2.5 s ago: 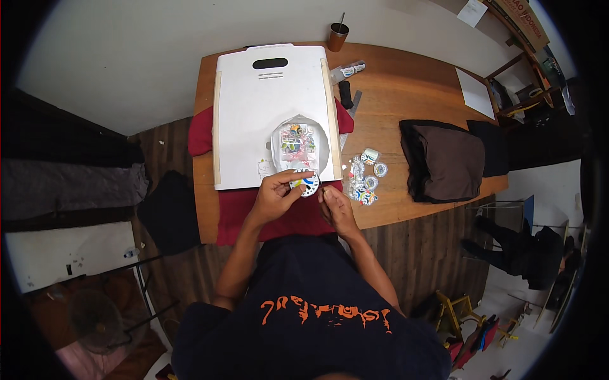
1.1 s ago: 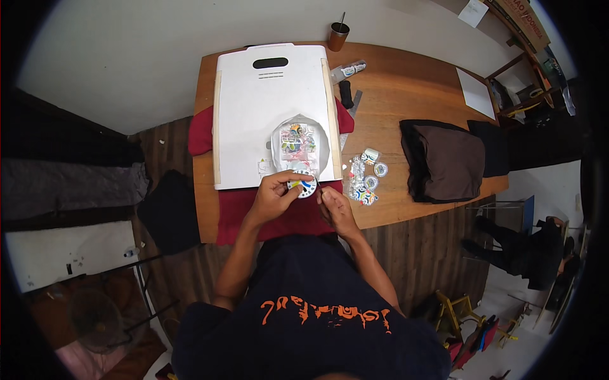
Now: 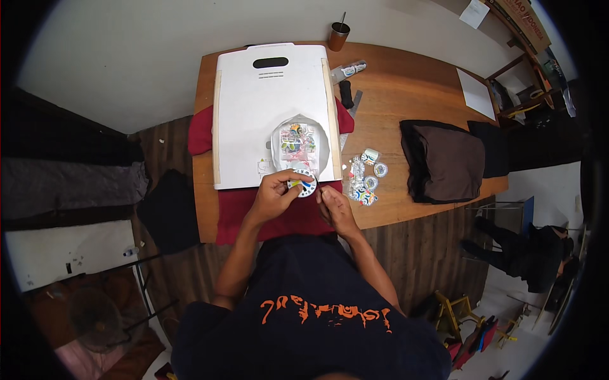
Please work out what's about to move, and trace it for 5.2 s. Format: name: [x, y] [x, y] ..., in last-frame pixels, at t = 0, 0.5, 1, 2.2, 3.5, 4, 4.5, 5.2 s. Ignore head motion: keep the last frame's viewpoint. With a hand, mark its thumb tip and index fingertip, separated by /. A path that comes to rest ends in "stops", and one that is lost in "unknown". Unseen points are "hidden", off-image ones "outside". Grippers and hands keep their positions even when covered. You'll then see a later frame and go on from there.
colorful patterned sticker: [303, 184] [301, 184] [301, 182] [289, 165] [301, 176] [309, 179] [303, 192] [275, 197]
small black thread snips: [320, 190] [319, 190] [322, 188] [334, 183] [333, 170] [340, 177] [332, 190] [314, 192]
left hand: [297, 185]/[306, 176] [296, 186]/[305, 177] [295, 185]/[303, 175] [284, 166]/[284, 147] [297, 180]/[295, 155] [303, 183]/[297, 160] [295, 198]/[287, 179] [268, 203]/[265, 184]
right hand: [321, 190]/[315, 200] [321, 190]/[315, 200] [323, 188]/[316, 198] [336, 175]/[319, 175] [315, 167]/[312, 169] [318, 179]/[319, 180] [312, 195]/[313, 195] [299, 194]/[294, 194]

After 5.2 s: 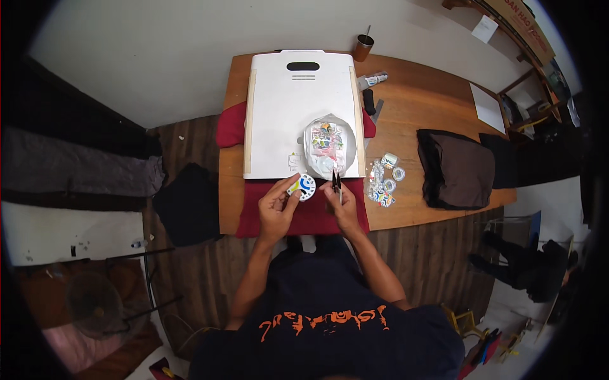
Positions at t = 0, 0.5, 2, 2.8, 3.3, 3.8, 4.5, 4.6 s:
colorful patterned sticker: [302, 187] [304, 181] [321, 169] stops
small black thread snips: [338, 186] [350, 179] [337, 180] stops
left hand: [295, 192]/[294, 174] [296, 185]/[296, 167] [319, 173]/[312, 155] stops
right hand: [324, 187]/[319, 188] [351, 169]/[340, 170] [339, 182]/[328, 190] stops

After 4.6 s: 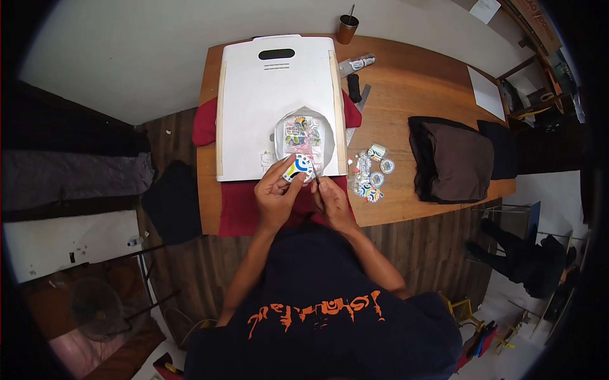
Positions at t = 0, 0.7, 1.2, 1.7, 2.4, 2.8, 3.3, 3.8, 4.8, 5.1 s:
left hand: [298, 174]/[290, 152] [298, 175]/[291, 153] [300, 175]/[294, 152] [302, 175]/[296, 152] [304, 177]/[299, 153] stops

